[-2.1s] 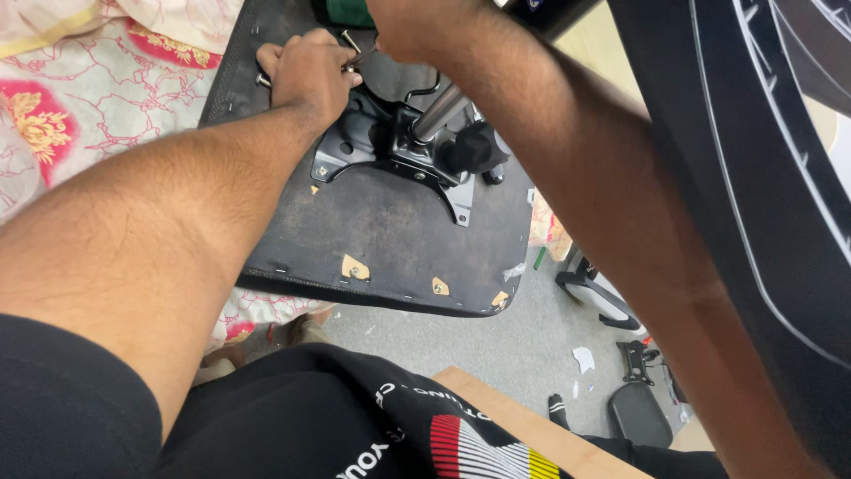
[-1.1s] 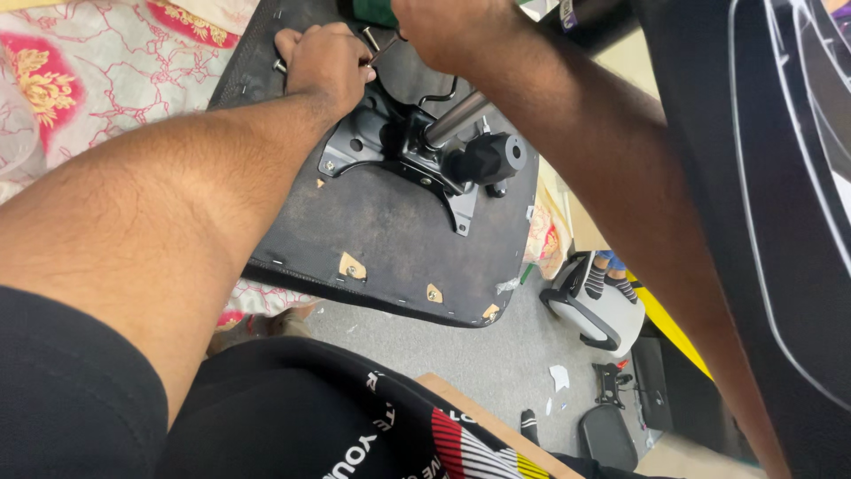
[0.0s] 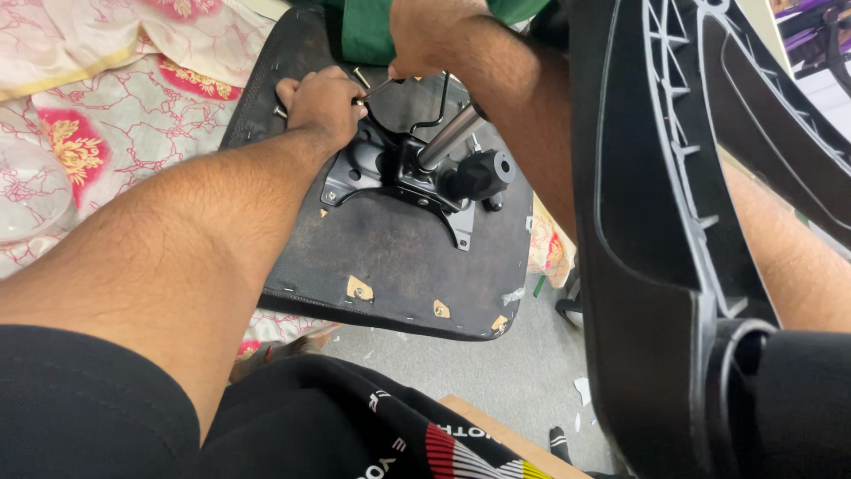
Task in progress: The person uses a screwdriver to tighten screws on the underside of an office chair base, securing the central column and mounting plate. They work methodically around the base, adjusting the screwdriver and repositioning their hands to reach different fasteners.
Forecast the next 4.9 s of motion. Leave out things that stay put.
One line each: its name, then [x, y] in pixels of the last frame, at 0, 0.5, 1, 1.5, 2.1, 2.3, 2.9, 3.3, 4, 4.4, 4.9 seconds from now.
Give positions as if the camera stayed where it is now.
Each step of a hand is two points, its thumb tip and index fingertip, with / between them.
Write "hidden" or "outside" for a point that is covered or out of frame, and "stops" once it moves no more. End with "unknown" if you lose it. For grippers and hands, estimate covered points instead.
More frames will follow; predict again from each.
black-handled screwdriver: [395, 79] [402, 86] [392, 121] [418, 219] [409, 242] [409, 242] [407, 255] [416, 264] [467, 270] [474, 269] [486, 276]
silver screw: hidden hidden hidden hidden hidden hidden hidden hidden hidden [373, 252] [435, 261]
silver screw: [358, 101] [360, 106] [363, 110] hidden hidden hidden [341, 113] stops
left hand: [364, 113]/[362, 101] [357, 118]/[362, 99] [359, 115]/[363, 108] [360, 114]/[360, 106] [354, 111]/[353, 104] [355, 107]/[353, 92] [316, 126]/[313, 89] [261, 128]/[273, 118] [205, 139]/[193, 146] [370, 250]/[374, 242] [437, 260]/[439, 254]
right hand: [393, 78]/[427, 59] [401, 84]/[429, 88] [413, 133]/[430, 134] [417, 226]/[436, 234] [408, 251]/[421, 250] [407, 254]/[420, 256] [410, 268]/[419, 271] [419, 275]/[421, 278] [476, 286]/[464, 280] [485, 286]/[469, 276] [494, 293]/[481, 282]

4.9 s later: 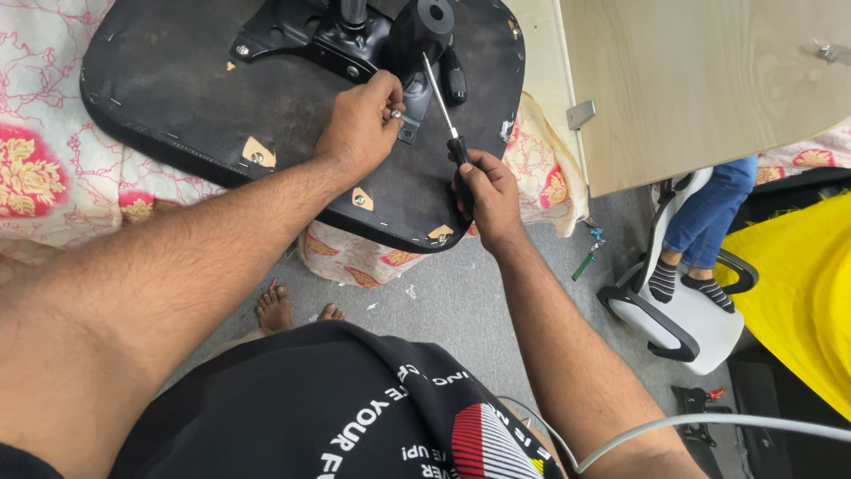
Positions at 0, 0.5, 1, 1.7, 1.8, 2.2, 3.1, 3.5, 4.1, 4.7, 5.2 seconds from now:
black-handled screwdriver: [457, 148] [460, 151] [491, 129] [492, 94] [487, 92] [479, 94] [468, 85] [462, 90] [466, 77] [469, 71] [464, 95]
silver screw: [395, 114] [412, 131] [405, 128] [410, 130] [407, 130] [406, 131] [404, 133] [406, 132] [410, 129] [406, 130] [412, 135]
left hand: [399, 116]/[398, 102] [413, 132]/[413, 122] [406, 140]/[399, 125] [409, 142]/[404, 123] [410, 141]/[404, 123] [410, 142]/[404, 126] [412, 144]/[406, 129] [420, 143]/[406, 129] stops
right hand: [464, 166]/[453, 158] [467, 173]/[458, 160] [506, 134]/[531, 110] [507, 75]/[550, 19] [501, 73]/[545, 16] [481, 68]/[531, 18] [519, 37]/[500, 12] [483, 36]/[493, 1] [486, 17]/outside [497, 25]/outside [475, 37]/[461, 18]

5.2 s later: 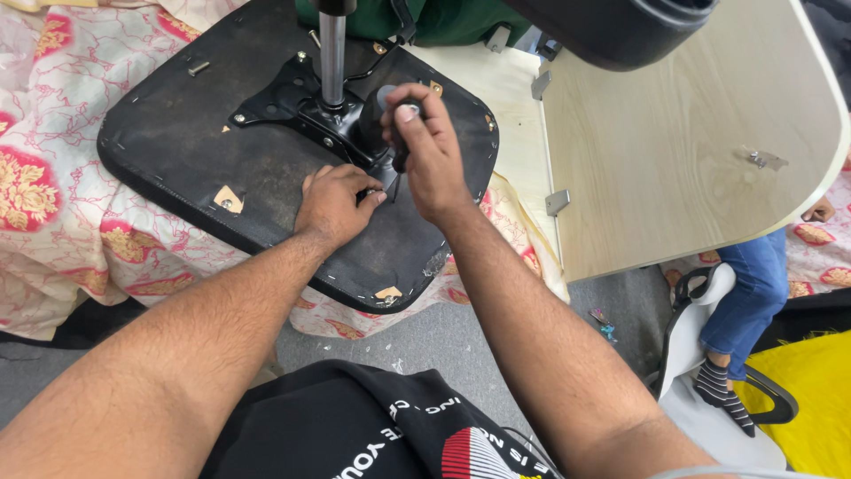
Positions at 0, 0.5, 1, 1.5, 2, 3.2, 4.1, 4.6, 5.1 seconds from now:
black-handled screwdriver: [400, 153] [410, 157] [432, 152] [407, 153] [404, 155] [390, 144] [387, 142] [383, 148] [378, 150]
right hand: [404, 109]/[395, 95] [412, 116]/[413, 101] [458, 125]/[476, 91] [437, 139]/[435, 101] [433, 142]/[427, 109] [371, 127]/[390, 87] [410, 89]/[396, 76] [403, 98]/[392, 83] [402, 102]/[393, 86]

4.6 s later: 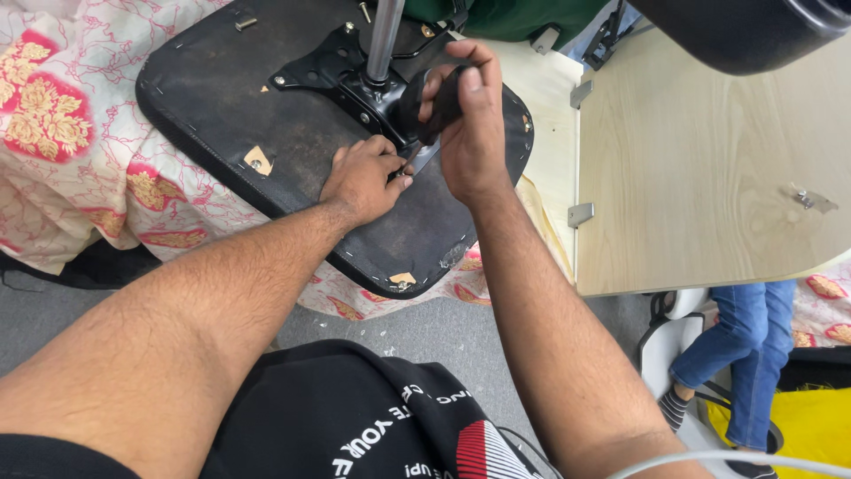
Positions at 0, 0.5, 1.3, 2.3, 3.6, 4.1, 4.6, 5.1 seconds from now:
black-handled screwdriver: [433, 125] [428, 126] [432, 136] [422, 125] [436, 139] [437, 136] [438, 144] [443, 146]
right hand: [465, 75]/[455, 58] [464, 80]/[456, 61] [442, 72]/[468, 59] [433, 74]/[444, 50] [449, 98]/[469, 75] [449, 86]/[468, 78] [450, 87]/[471, 77] [462, 92]/[475, 79]

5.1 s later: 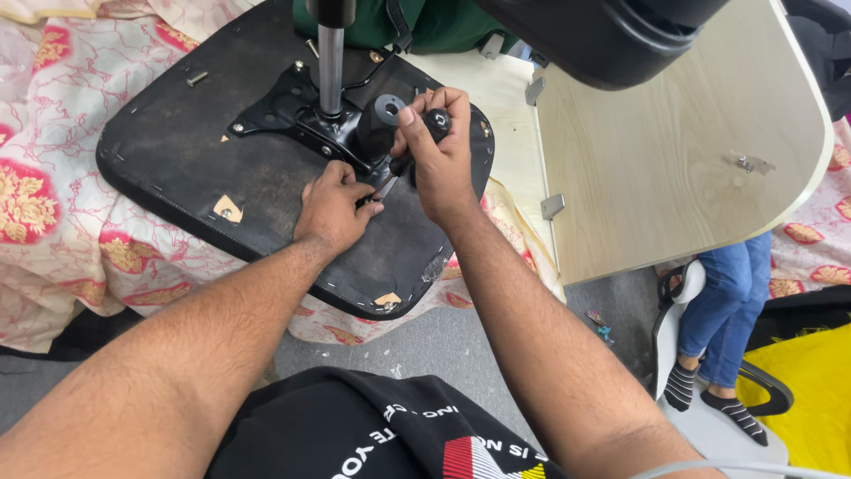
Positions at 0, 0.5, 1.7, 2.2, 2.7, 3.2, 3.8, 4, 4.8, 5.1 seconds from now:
black-handled screwdriver: [402, 162] [403, 152] [393, 150] [390, 154] [397, 155] [397, 157] [386, 147] [390, 158] [385, 154] [382, 149]
right hand: [409, 109]/[420, 94] [414, 103]/[425, 80] [390, 107]/[417, 87] [380, 108]/[401, 88] [387, 106]/[409, 87] [391, 103]/[410, 79] [390, 112]/[395, 81] [375, 110]/[396, 83] [386, 116]/[399, 89] [388, 116]/[389, 78]

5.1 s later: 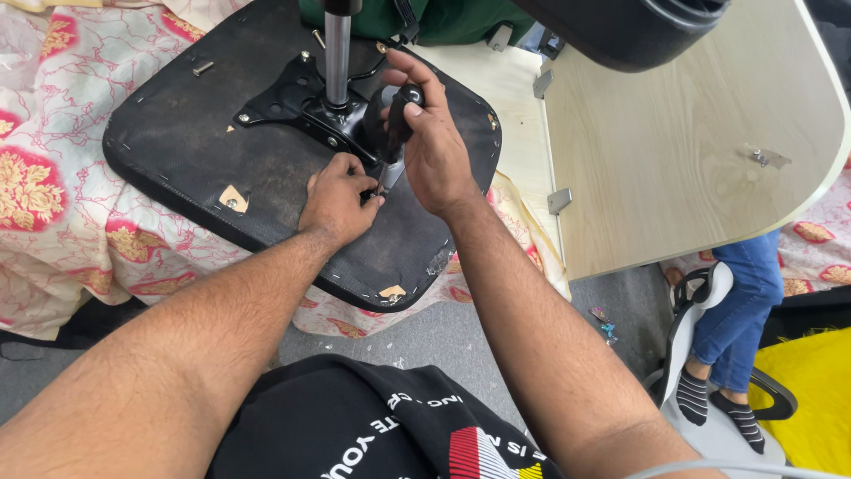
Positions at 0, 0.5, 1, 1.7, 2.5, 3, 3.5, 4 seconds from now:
black-handled screwdriver: [394, 144] [393, 147] [395, 150] [390, 147] [417, 146] [401, 156] [392, 147] [396, 154]
right hand: [401, 110]/[403, 72] [407, 112]/[407, 75] [419, 108]/[405, 79] [386, 110]/[395, 77] [434, 109]/[450, 81] [419, 140]/[413, 106] [378, 133]/[395, 74] [389, 124]/[417, 112]

